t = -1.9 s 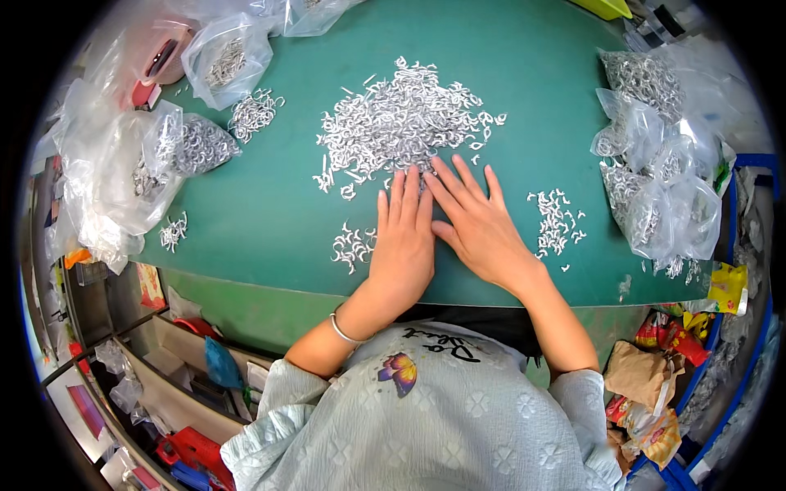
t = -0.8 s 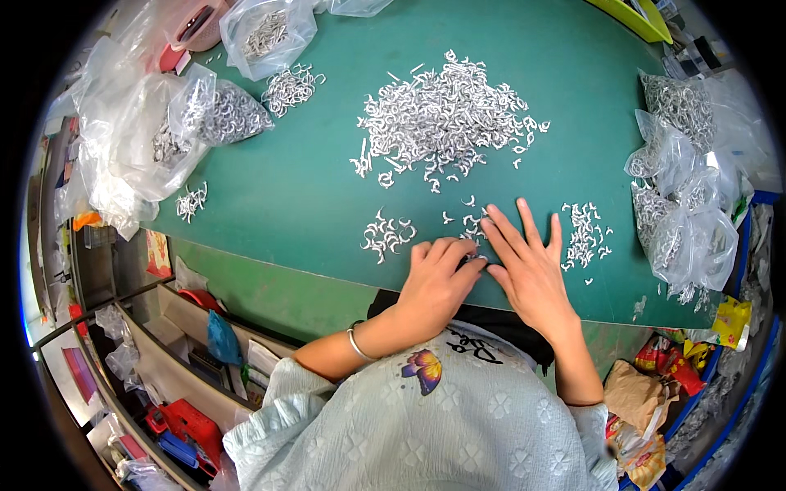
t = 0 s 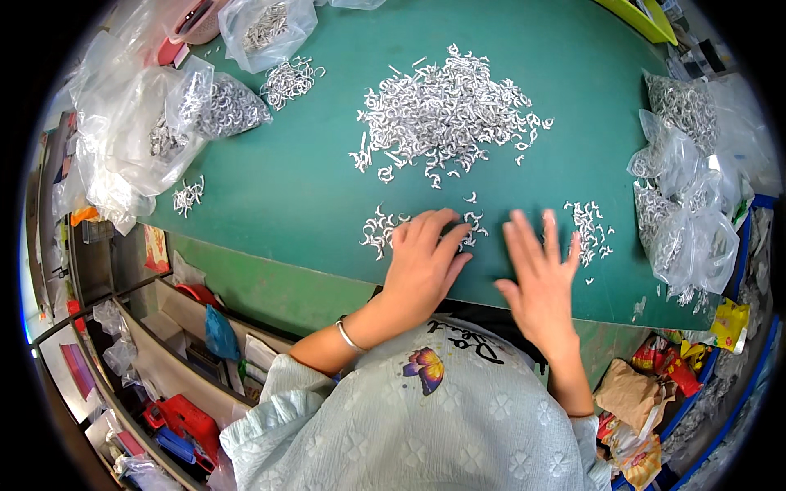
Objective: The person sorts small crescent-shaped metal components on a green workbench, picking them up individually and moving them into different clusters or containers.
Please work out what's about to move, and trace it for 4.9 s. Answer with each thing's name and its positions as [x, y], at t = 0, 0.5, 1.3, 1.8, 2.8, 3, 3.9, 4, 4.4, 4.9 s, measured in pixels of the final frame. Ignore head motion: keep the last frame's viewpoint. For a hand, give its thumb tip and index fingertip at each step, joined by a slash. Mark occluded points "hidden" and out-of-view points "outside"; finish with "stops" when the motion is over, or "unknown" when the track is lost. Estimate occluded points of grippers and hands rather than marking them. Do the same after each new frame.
small batch of mixed silver crescent pieces: [470, 230] [460, 228] [453, 235] [448, 240] stops
left hand: [461, 257]/[469, 230] [464, 261]/[474, 231] [475, 256]/[480, 232] [469, 268]/[476, 256] [496, 297]/[501, 289] [498, 300]/[503, 292] [417, 240]/[422, 227] [407, 237]/[413, 224] [392, 229]/[397, 216] [419, 247]/[426, 235]
right hand: [497, 283]/[508, 225] [496, 283]/[510, 231] [508, 250]/[512, 243] [511, 271]/[519, 260] [497, 296]/[510, 291] [508, 292]/[516, 300] [564, 240]/[574, 252] [571, 242]/[580, 253] [479, 247]/[482, 230] [480, 249]/[473, 228]

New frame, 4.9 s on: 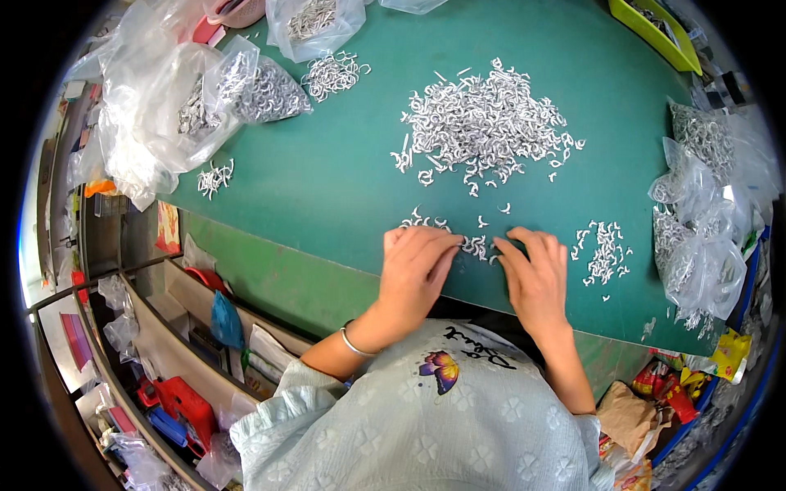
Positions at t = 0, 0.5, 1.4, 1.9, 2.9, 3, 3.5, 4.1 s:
small batch of mixed silver crescent pieces: [474, 247] [496, 263] [496, 263] [496, 263] [508, 290] [508, 290] [501, 285] [511, 283]
left hand: [449, 251]/[458, 240] [428, 236]/[434, 221] [461, 258]/[465, 238] [483, 260]/[494, 240] [490, 299]/[499, 280] [491, 301]/[500, 282] [487, 291]/[493, 279] [494, 295]/[507, 271]
right hand: [506, 259]/[502, 238] [511, 268]/[514, 254] [528, 266]/[534, 251] [535, 281]/[542, 264] [524, 298]/[528, 289] [524, 298]/[528, 289] [514, 299]/[520, 284] [509, 291]/[518, 282]

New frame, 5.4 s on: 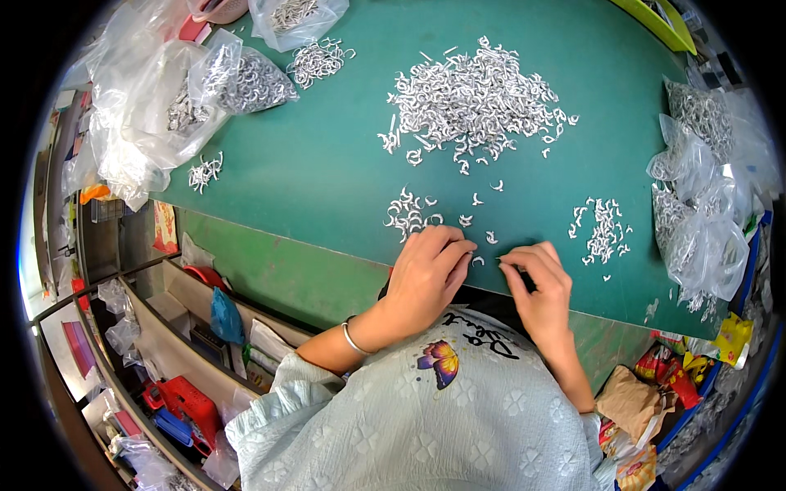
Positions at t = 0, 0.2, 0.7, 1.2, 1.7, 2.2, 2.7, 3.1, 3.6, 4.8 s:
cluster of larger silver crescent pieces: [410, 214] [410, 214] [410, 214] [410, 214] [410, 214] [410, 214] [410, 214] [398, 206] [407, 203] [339, 181]
left hand: [463, 262]/[473, 247] [472, 270]/[482, 250] [466, 272]/[473, 257] [439, 248]/[442, 230] [446, 235]/[452, 213] [470, 250]/[485, 228] [486, 236]/[507, 203] [432, 239]/[444, 209] [441, 232]/[449, 203] [442, 224]/[448, 202]
right hand: [507, 265]/[509, 256] [511, 259]/[515, 249] [529, 267]/[534, 256] [510, 248]/[510, 229] [539, 264]/[542, 236] [500, 259]/[497, 227] [537, 202]/[549, 160] [543, 234]/[566, 190] [506, 215]/[510, 160] [500, 272]/[506, 217]

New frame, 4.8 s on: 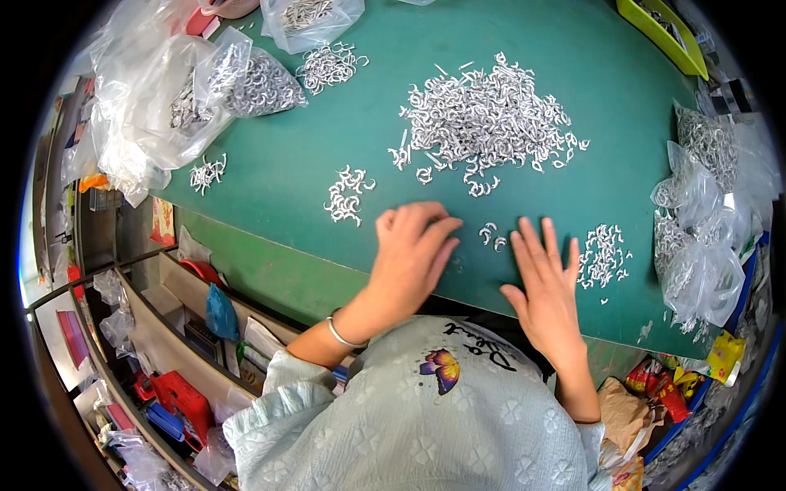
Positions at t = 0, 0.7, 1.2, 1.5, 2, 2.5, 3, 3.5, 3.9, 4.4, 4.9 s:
few silver crescent pieces: [493, 236] [487, 232] [511, 237] [511, 236] [508, 238] [556, 278] hidden hidden hidden hidden hidden
left hand: [448, 243]/[455, 221] [457, 270]/[469, 251] [459, 261]/[467, 236] [496, 259]/[506, 238] [481, 249]/[494, 235] [451, 255]/[457, 239] [411, 225]/[418, 204] [463, 243]/[478, 222] [455, 245]/[461, 223] [472, 256]/[484, 232] [476, 274]/[484, 252]
right hand: [500, 291]/[511, 237] [497, 287]/[501, 234] [513, 289]/[523, 237] [522, 282]/[531, 237] [533, 277]/[537, 237] [547, 292]/[569, 243] [478, 254]/[480, 199] [499, 275]/[505, 222] [498, 282]/[500, 230] [517, 285]/[521, 237] [519, 304]/[526, 257]

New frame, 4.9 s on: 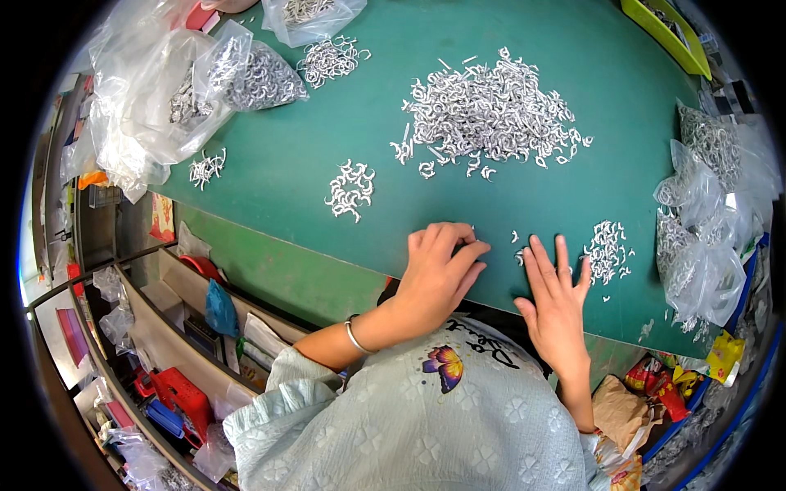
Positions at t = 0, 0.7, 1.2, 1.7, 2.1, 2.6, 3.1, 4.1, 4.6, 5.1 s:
handful of mixed silver crescent pieces: hidden hidden hidden hidden hidden hidden [480, 149] [480, 191] [481, 196] [482, 199]
left hand: [478, 270]/[487, 248] [488, 273]/[492, 255] [476, 268]/[480, 247] [467, 268]/[467, 243] [462, 269]/[465, 251] [457, 271]/[461, 257] [369, 206]/[365, 190] [446, 264]/[481, 230] [467, 272]/[488, 244] [459, 257]/[476, 230]
right hand: [521, 300]/[528, 253] [509, 301]/[508, 260] [508, 294]/[517, 246] [498, 301]/[505, 247] [519, 296]/[529, 251] [479, 301]/[483, 245] [540, 286]/[573, 232] [498, 286]/[518, 224] [498, 296]/[507, 240] [512, 290]/[533, 239]

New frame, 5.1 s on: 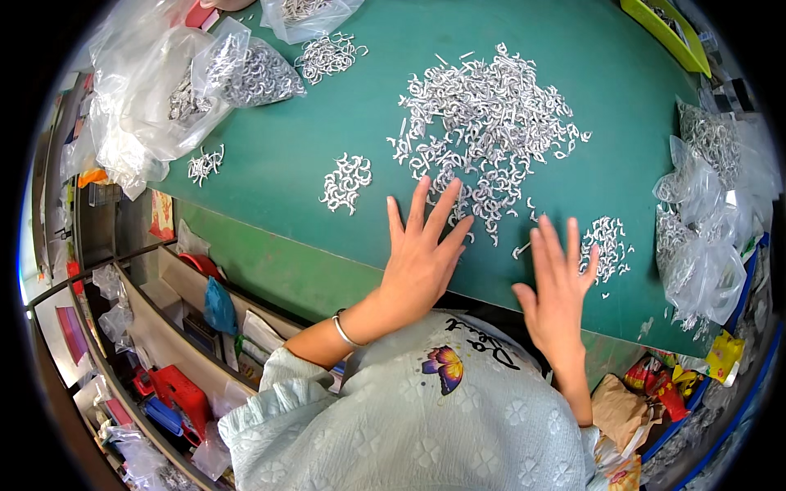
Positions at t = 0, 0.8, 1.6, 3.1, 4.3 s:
straight silver metal pin: [523, 248] [523, 248] [518, 248] [511, 255] [498, 272]
left hand: [457, 253]/[474, 226] [465, 266]/[479, 247] [459, 273]/[475, 257] [487, 281]/[509, 258] [454, 234]/[466, 221]
right hand: [510, 287]/[531, 234] [487, 317]/[502, 256] [481, 333]/[490, 269] [501, 303]/[525, 242] [497, 220]/[506, 215]

